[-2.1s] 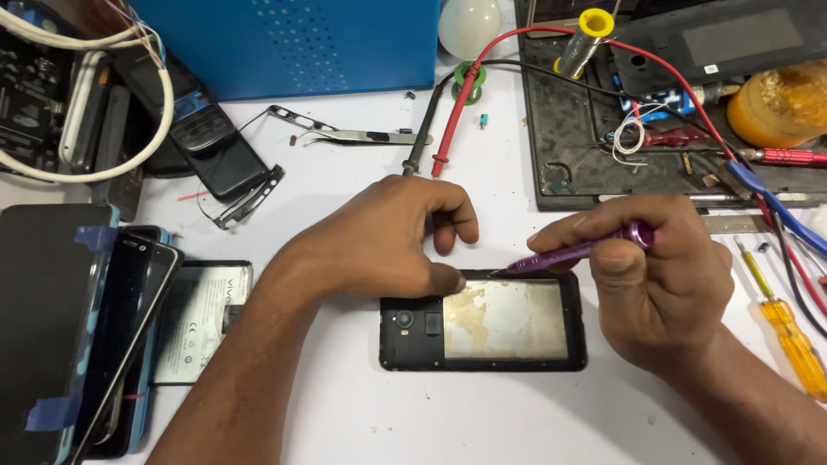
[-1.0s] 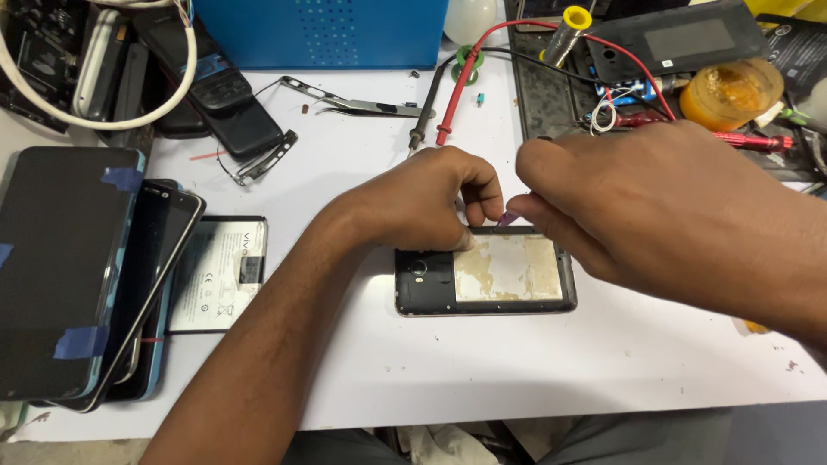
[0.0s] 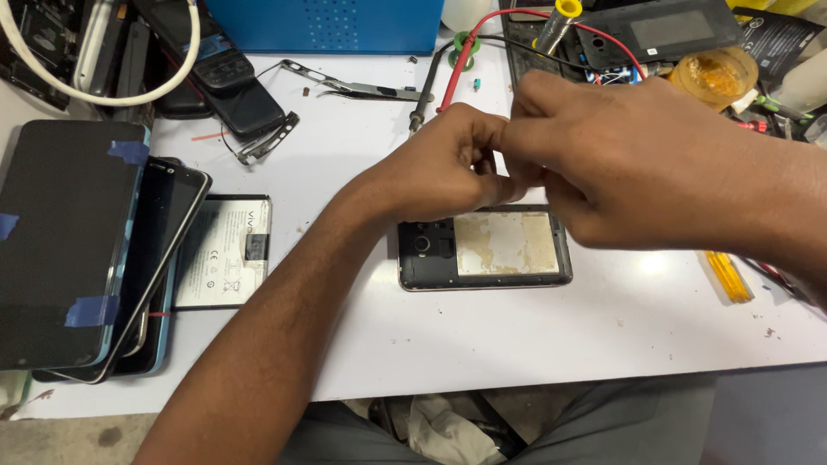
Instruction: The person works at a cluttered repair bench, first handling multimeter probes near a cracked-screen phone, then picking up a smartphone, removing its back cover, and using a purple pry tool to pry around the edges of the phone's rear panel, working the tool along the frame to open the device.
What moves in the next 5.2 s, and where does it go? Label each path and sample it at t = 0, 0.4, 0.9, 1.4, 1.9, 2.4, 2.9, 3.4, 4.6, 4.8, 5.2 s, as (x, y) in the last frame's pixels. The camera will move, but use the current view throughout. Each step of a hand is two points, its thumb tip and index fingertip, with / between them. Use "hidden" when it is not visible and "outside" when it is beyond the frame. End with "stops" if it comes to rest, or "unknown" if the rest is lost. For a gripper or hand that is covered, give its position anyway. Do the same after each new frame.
black smartphone with open back: (483, 248) (483, 248) (483, 248) (483, 248) (483, 248) (483, 248) (483, 248) (483, 248) (483, 248) (483, 248) (533, 232)
purple precision screwdriver: (519, 181) (523, 175) (525, 171) (532, 165) (529, 171) (525, 164) (476, 88) (473, 84) (459, 60) (454, 57) (489, 89)
left hand: (517, 197)/(531, 181) (523, 202)/(528, 174) (526, 206)/(518, 178) (524, 206)/(514, 175) (506, 201)/(522, 188) (517, 202)/(521, 179) (494, 110)/(498, 111) (489, 113)/(490, 116) (479, 76)/(477, 95) (475, 68)/(475, 84) (503, 115)/(506, 83)
right hand: (551, 179)/(507, 141) (538, 173)/(535, 151) (538, 166)/(550, 138) (527, 190)/(519, 148) (552, 175)/(513, 149) (526, 166)/(509, 135) (520, 185)/(513, 164) (493, 210)/(501, 203) (562, 117)/(566, 61) (507, 289)/(491, 182) (544, 284)/(548, 180)

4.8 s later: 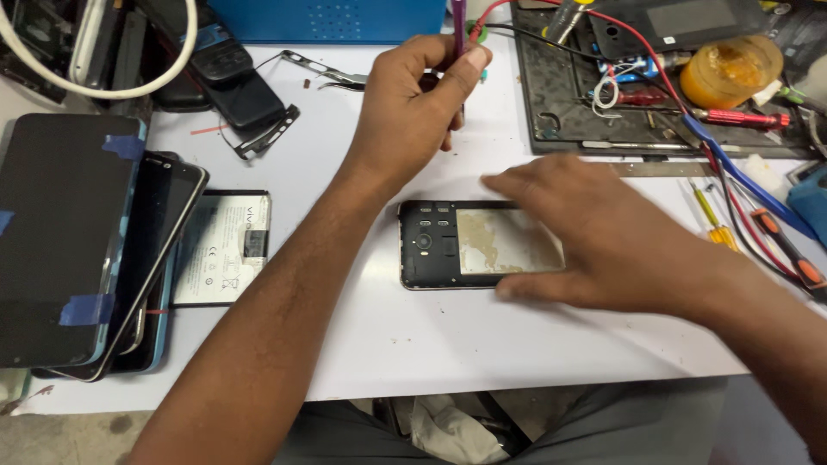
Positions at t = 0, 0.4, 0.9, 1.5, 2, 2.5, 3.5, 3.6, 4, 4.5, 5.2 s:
black smartphone with open back: (488, 244) (539, 228) (540, 242) (537, 243) (537, 242) stops
purple precision screwdriver: (460, 45) (497, 78) (519, 131) (517, 137) (525, 145) (545, 156) (544, 161) (541, 163) (547, 163) stops
left hand: (482, 57)/(482, 74) (511, 106)/(514, 72) (530, 158)/(538, 136) (524, 166)/(534, 148) (525, 170)/(543, 155) (533, 186)/(550, 170) (508, 204)/(534, 166) (507, 193)/(539, 164) (526, 195)/(551, 173) (543, 186)/(552, 154) (531, 187)/(551, 168)
right hand: (513, 285)/(498, 176) (551, 281)/(557, 174) (564, 296)/(563, 197) (560, 297)/(561, 201) (560, 297)/(561, 204) (562, 132)/(615, 158) (565, 153)/(607, 126) (564, 149)/(604, 128) (559, 180)/(549, 156) (570, 152)/(560, 132) (576, 152)/(559, 129)

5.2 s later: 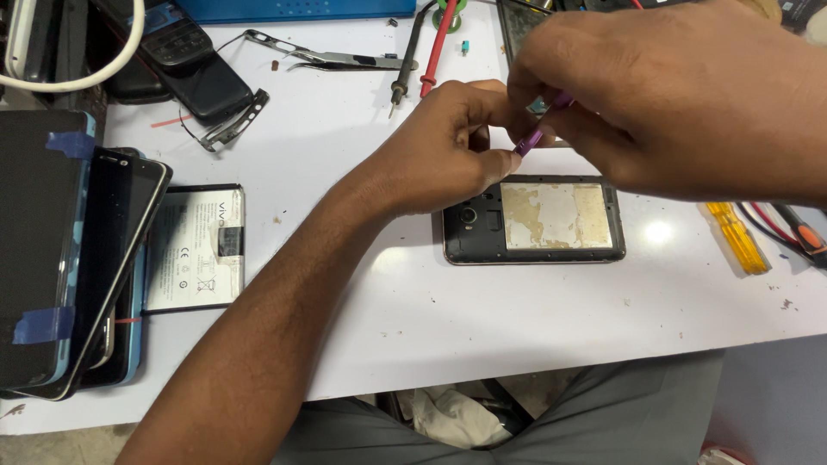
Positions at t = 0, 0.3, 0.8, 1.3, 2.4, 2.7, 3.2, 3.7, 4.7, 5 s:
purple precision screwdriver: (535, 133) (535, 137) (536, 128) (538, 128) (534, 129) (535, 127) (535, 128) (533, 123) (459, 102) (463, 97)
left hand: (518, 164)/(537, 142) (529, 174)/(520, 141) (520, 160)/(528, 146) (521, 169)/(524, 136) (519, 162)/(530, 143) (538, 168)/(513, 145) (533, 168)/(523, 146) (528, 159)/(524, 144) (466, 181)/(465, 138) (471, 165)/(471, 129)
right hand: (563, 123)/(544, 100) (549, 153)/(527, 121) (540, 128)/(525, 83) (537, 152)/(548, 113) (558, 114)/(539, 94) (533, 129)/(548, 86) (561, 125)/(538, 101) (561, 114)/(543, 87) (506, 190)/(507, 180) (508, 190)/(502, 172)

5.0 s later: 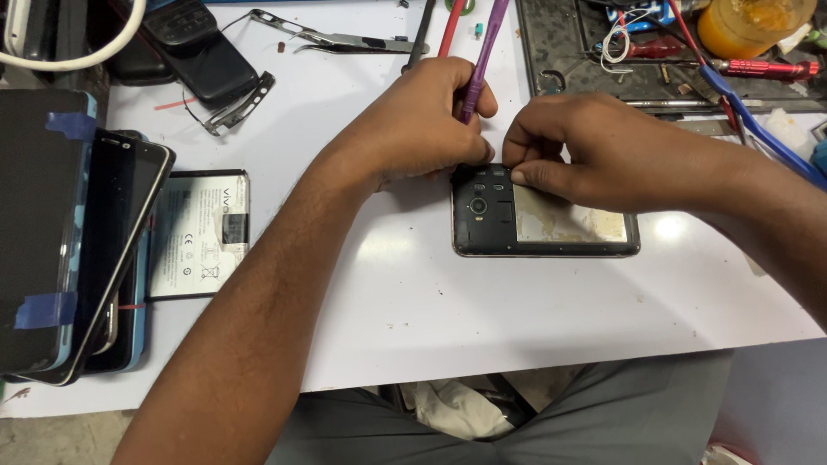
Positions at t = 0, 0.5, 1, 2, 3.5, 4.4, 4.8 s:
black smartphone with open back: (545, 209) (545, 209) (534, 228) (579, 184) (526, 231) stops
purple precision screwdriver: (476, 83) (474, 80) (452, 89) (425, 52) (419, 58) (503, 71) (525, 127)
left hand: (481, 153)/(483, 116) (483, 136)/(486, 115) (456, 107)/(473, 119) (440, 65)/(457, 79) (433, 74)/(451, 86) (497, 103)/(496, 102) (506, 162)/(510, 147)
right hand: (519, 179)/(513, 162) (522, 189)/(523, 162) (544, 290)/(543, 203) (594, 193)/(586, 168) (494, 188)/(500, 179) (578, 21)/(576, 9) (546, 108)/(544, 82)

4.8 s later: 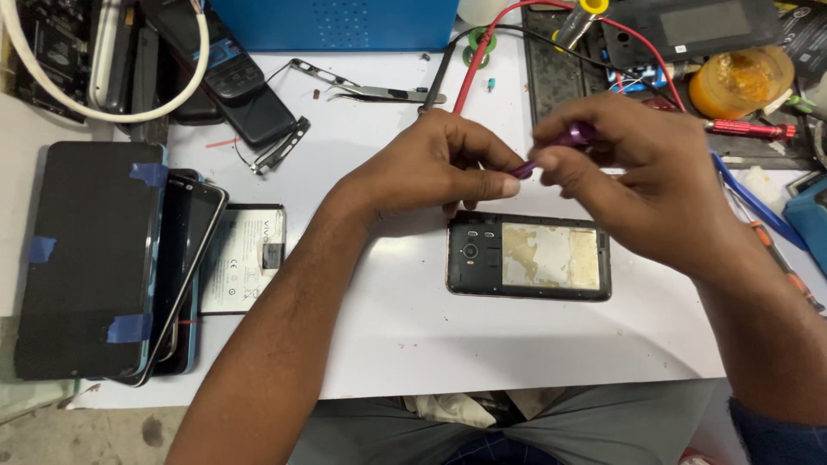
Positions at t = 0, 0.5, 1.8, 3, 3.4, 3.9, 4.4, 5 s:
black smartphone with open back: (529, 256) (529, 256) (488, 251) (489, 241) (491, 233) (495, 223) stops
purple precision screwdriver: (532, 164) (678, 172) (660, 226) (615, 252) (601, 243) (579, 244) (575, 243) (571, 241)
left hand: (514, 193)/(518, 177) (480, 220)/(503, 189) (493, 320)/(494, 220) (496, 300)/(501, 208) (500, 283)/(507, 201) (500, 274)/(511, 194) (561, 252)/(568, 249) (568, 255)/(572, 240)
right hand: (552, 153)/(551, 128) (759, 157)/(706, 174) (715, 216)/(705, 203) (632, 239)/(631, 221) (584, 257)/(643, 253) (619, 259)/(608, 230) (577, 238)/(624, 212) (610, 251)/(595, 218)

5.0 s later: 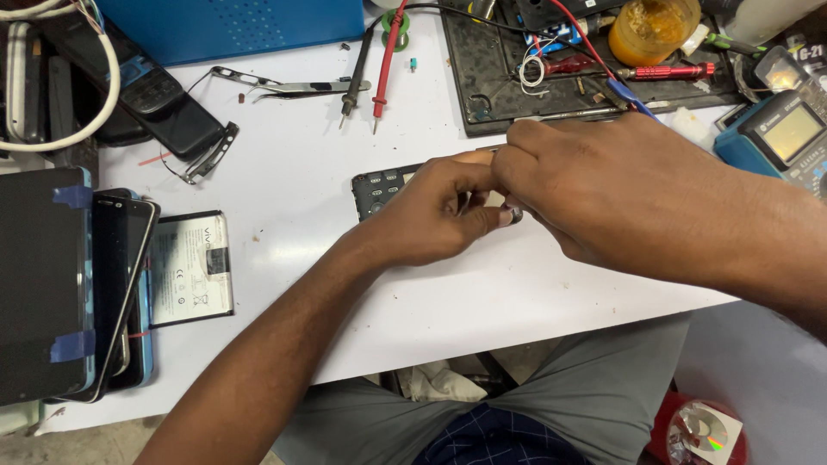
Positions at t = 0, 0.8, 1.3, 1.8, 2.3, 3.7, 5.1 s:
purple precision screwdriver: (514, 207) hidden hidden hidden (510, 207) (508, 212) (493, 153)
left hand: (516, 221)/(518, 206) (516, 228)/(505, 204) (506, 223)/(518, 208) (520, 221)/(503, 207) (502, 225)/(517, 206) (516, 232)/(513, 204) (496, 194)/(504, 183)
right hand: (548, 210)/(528, 181) (555, 204)/(533, 179) (560, 225)/(513, 189) (527, 215)/(545, 185) (564, 219)/(518, 188) (524, 211)/(520, 176) (541, 184)/(529, 129)

